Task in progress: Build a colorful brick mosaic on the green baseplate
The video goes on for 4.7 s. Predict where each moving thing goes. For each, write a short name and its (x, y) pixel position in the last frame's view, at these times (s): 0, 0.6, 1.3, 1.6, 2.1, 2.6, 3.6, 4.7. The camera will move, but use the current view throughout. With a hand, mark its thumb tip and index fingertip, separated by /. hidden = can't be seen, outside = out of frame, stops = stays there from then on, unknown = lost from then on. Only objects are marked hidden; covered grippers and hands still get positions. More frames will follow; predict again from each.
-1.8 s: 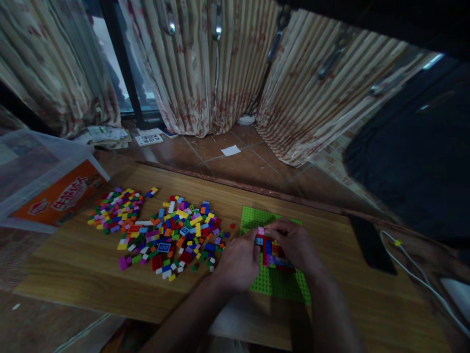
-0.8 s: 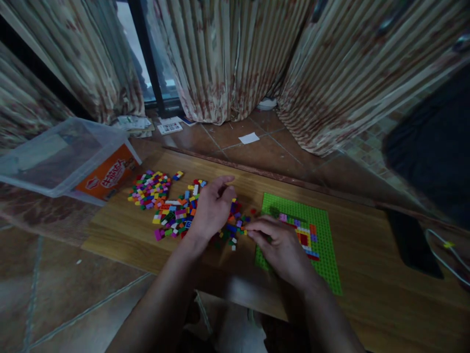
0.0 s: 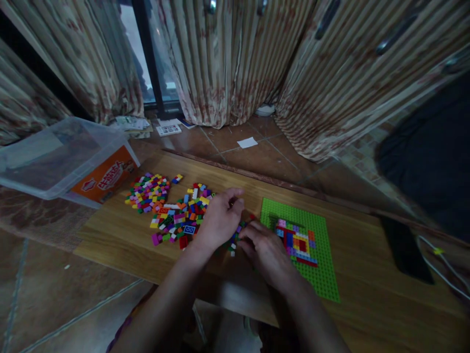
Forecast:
small dark green brick: hidden (290, 227) (288, 227) (288, 227) (288, 227) (296, 220) (263, 223) (289, 221)
left hand: (242, 200)/(246, 192) (267, 227)/(273, 217) (277, 237)/(282, 224) (277, 238)/(281, 224) (276, 239)/(281, 223) (251, 208)/(254, 196) (241, 204)/(245, 195) (281, 237)/(287, 224)
right hand: (242, 242)/(239, 244) (295, 227)/(293, 230) (288, 226)/(289, 229) (290, 226)/(288, 230) (289, 226)/(288, 232) (296, 222)/(295, 223) (266, 226)/(262, 224) (293, 222)/(287, 222)

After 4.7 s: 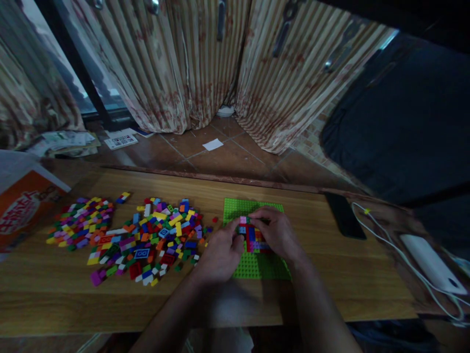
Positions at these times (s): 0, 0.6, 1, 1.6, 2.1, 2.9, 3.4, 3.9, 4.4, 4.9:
small green brick: hidden hidden hidden (194, 264) (231, 223) hidden hidden hidden hidden hidden
left hand: (241, 237)/(247, 222) (238, 235)/(242, 220) (177, 203)/(179, 192) (179, 204)/(184, 194) (200, 209)/(202, 199) (246, 239)/(246, 224) (245, 239)/(247, 226) (244, 240)/(244, 223) (244, 241)/(246, 225) (229, 224)/(230, 210)
right hand: (252, 218)/(247, 220) (253, 220)/(250, 215) (220, 242)/(216, 244) (197, 264)/(190, 268) (234, 227)/(230, 224) (255, 225)/(250, 224) (254, 224)/(252, 224) (253, 223)/(251, 229) (254, 223)/(250, 229) (260, 217)/(259, 218)

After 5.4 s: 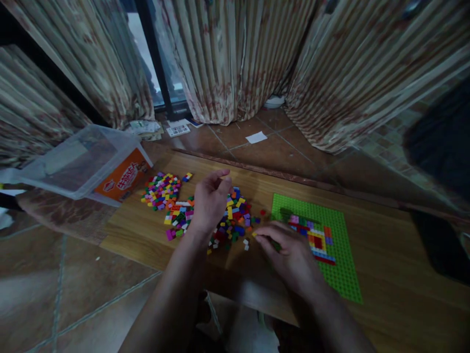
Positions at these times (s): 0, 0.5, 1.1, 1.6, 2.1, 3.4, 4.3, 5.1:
small blue brick: hidden hidden hidden hidden hidden (245, 219) (319, 217) (309, 218)
left hand: (233, 178)/(232, 173) (230, 180)/(232, 174) (241, 188)/(243, 185) (259, 218)/(261, 219) (255, 217)/(255, 216) (243, 214)/(243, 221) (287, 220)/(287, 210) (297, 230)/(294, 211)
right hand: (258, 237)/(253, 238) (235, 241)/(230, 232) (244, 229)/(241, 228) (259, 222)/(254, 222) (260, 226)/(254, 227) (249, 223)/(245, 222) (323, 219)/(316, 218) (315, 221)/(308, 220)

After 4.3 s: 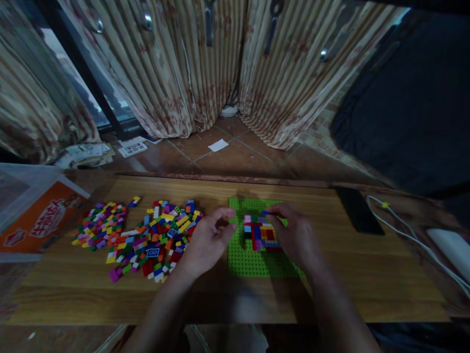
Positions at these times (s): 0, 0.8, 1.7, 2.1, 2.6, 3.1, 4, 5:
left hand: (236, 225)/(237, 215) (248, 231)/(246, 213) (249, 233)/(248, 216) (249, 235)/(250, 217) (245, 231)/(245, 215) (172, 194)/(172, 188) (133, 197)/(135, 191) (178, 212)/(183, 219)
right hand: (266, 216)/(262, 215) (264, 217)/(259, 218) (262, 219)/(257, 220) (263, 219)/(257, 220) (263, 219)/(259, 216) (238, 224)/(233, 223) (188, 243)/(184, 242) (194, 236)/(190, 230)

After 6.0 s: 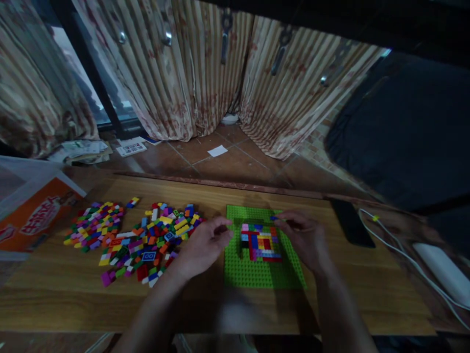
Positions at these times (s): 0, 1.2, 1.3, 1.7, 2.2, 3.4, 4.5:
small blue brick: (273, 218) (259, 231) (259, 231) hidden hidden hidden hidden
left hand: (234, 232)/(236, 226) (246, 242)/(248, 227) (246, 242)/(248, 228) (245, 241)/(246, 227) (242, 239)/(248, 230) (134, 197)/(138, 194) (125, 197)/(128, 193)
right hand: (276, 220)/(274, 219) (260, 228)/(258, 232) (259, 228)/(258, 233) (279, 214)/(279, 213) (258, 227)/(257, 226) (194, 255)/(188, 255) (189, 255)/(180, 254)

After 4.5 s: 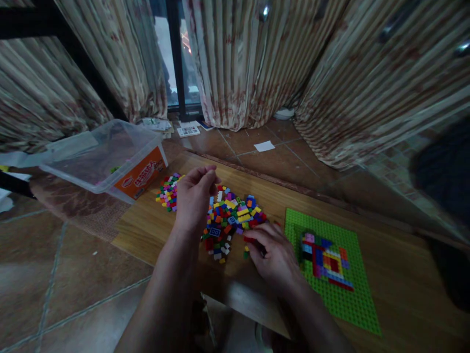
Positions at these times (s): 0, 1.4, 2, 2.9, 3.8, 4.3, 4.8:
small black brick: hidden hidden hidden hidden (368, 230) (358, 235) (263, 236)
left hand: (219, 172)/(219, 170) (218, 172)/(218, 169) (217, 169)/(216, 167) (158, 160)/(156, 160) (314, 235)/(315, 228) (328, 236)/(331, 232) (245, 181)/(244, 179)
right hand: (252, 241)/(243, 238) (235, 234)/(229, 230) (231, 231)/(228, 226) (232, 234)/(229, 234) (376, 229)/(358, 228) (372, 232)/(348, 235) (270, 239)/(262, 238)

